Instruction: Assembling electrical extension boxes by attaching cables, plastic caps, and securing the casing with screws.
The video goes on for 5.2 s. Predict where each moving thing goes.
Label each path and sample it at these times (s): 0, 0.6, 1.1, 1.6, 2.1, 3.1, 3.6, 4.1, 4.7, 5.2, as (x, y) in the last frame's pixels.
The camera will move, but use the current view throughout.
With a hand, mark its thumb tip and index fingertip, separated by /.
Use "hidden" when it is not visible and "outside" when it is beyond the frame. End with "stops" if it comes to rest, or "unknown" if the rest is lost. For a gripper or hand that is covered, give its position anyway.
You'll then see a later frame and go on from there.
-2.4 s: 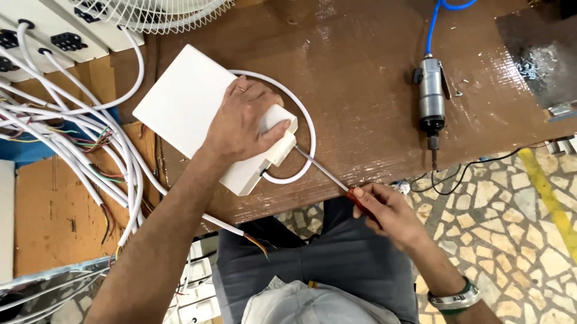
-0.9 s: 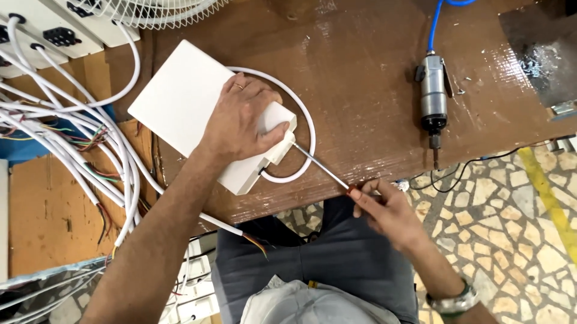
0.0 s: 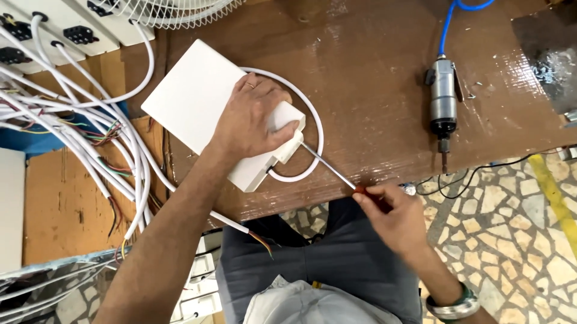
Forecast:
white extension box with cable: (222, 115) (220, 113) (224, 117) (158, 143) (144, 156) (144, 154) (176, 132) (160, 144) (140, 158) (135, 156)
red-handled screwdriver: (347, 182) (347, 179) (342, 176) (318, 204) (324, 213) (333, 201) (319, 212) (320, 222) (310, 230) (304, 236)
left hand: (293, 127)/(287, 103) (292, 125)/(285, 101) (204, 51)/(181, 67) (62, 130)/(89, 111) (242, 183)/(228, 141) (254, 191)/(236, 146) (253, 125)/(243, 109) (239, 147)/(232, 124) (226, 176)/(220, 146) (222, 179)/(218, 152)
right hand: (356, 199)/(367, 192) (361, 189)/(361, 187) (351, 198)/(358, 183) (336, 227)/(340, 199) (349, 235)/(351, 217) (350, 231)/(352, 207) (339, 238)/(338, 210) (344, 246)/(340, 219) (330, 252)/(328, 226) (322, 270)/(327, 242)

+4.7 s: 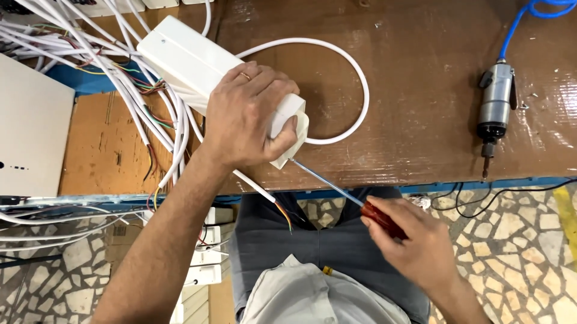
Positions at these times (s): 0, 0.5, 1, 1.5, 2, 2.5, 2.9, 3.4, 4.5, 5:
white extension box with cable: (219, 88) (216, 85) (213, 84) (216, 83) (215, 82) (213, 83) (210, 86) (200, 93) (206, 149) (203, 147)
red-handled screwdriver: (352, 198) (344, 205) (346, 207) (348, 206) (345, 204) (345, 204) (342, 203) (382, 229) (419, 83) (419, 83)
left hand: (292, 123)/(292, 93) (291, 123)/(290, 99) (288, 123)/(290, 96) (292, 120)/(295, 96) (290, 122)/(295, 97) (289, 128)/(291, 99) (284, 127)/(288, 97) (278, 120)/(277, 94) (187, 160)/(152, 170) (204, 178)/(200, 167)
right hand: (368, 223)/(372, 196) (356, 239)/(365, 214) (361, 234)/(369, 223) (360, 237)/(365, 215) (362, 229)/(368, 221) (357, 228)/(359, 221) (350, 225)/(349, 220) (394, 255)/(389, 232) (333, 138)/(373, 110) (340, 131)/(339, 113)

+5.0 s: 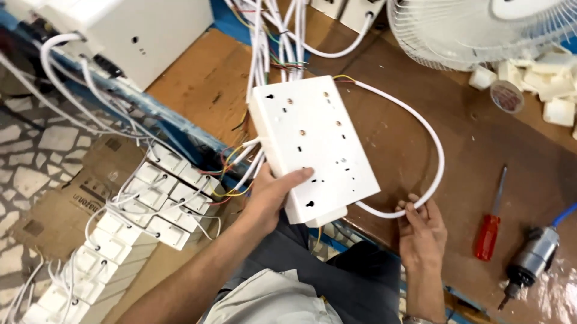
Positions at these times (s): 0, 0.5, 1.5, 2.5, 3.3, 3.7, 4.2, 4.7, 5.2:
white extension box with cable: (314, 150) (225, 168) (170, 300) (193, 280) (168, 297) (155, 292) (158, 251) (169, 256) (182, 263)
left hand: (306, 177)/(291, 161) (187, 226)/(199, 178) (151, 310)/(163, 314) (207, 299)/(214, 298) (169, 322)/(167, 311) (162, 305)/(160, 298) (171, 247)/(173, 246) (186, 250)/(192, 246) (201, 268)/(206, 261)
right hand: (410, 209)/(416, 194) (443, 192)/(429, 165) (78, 320)/outside (202, 320)/(192, 306) (219, 275)/(216, 263) (211, 278)/(209, 265) (210, 266)/(196, 243) (194, 281)/(206, 284) (200, 294)/(204, 296)

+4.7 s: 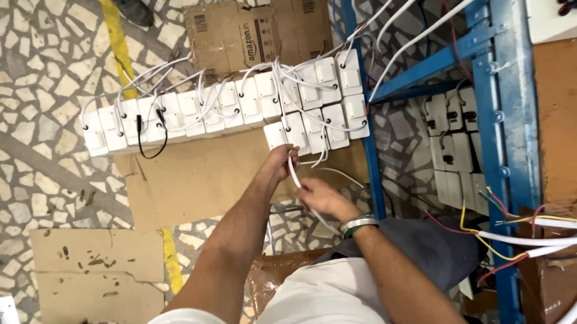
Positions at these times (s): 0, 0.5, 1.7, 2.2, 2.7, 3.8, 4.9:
white extension box with cable: (276, 137) (270, 143) (267, 151) (266, 146) (267, 143) hidden hidden
left hand: (290, 146)/(297, 148) (278, 161)/(285, 161) (274, 166)/(261, 162) (273, 163)/(254, 156) (275, 143)/(262, 147) outside outside
right hand: (297, 193)/(299, 203) (308, 223)/(307, 226) unknown

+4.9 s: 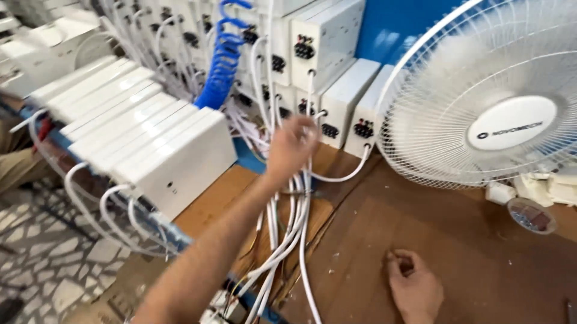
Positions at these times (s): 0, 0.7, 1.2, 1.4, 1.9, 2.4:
white extension box with cable: (326, 40) (339, 33) (336, 39) (312, 70) (356, 277) outside
left hand: (320, 133)/(316, 124) (337, 33)/(309, 8) (336, 29)/(320, 3) (312, 35)/(295, 7) (383, 267)/(386, 227) outside
right hand: (394, 260)/(399, 258) (389, 254)/(393, 258) (387, 252)/(390, 256) (382, 247)/(386, 250) (429, 279)/(416, 266) (528, 303)/(506, 281)

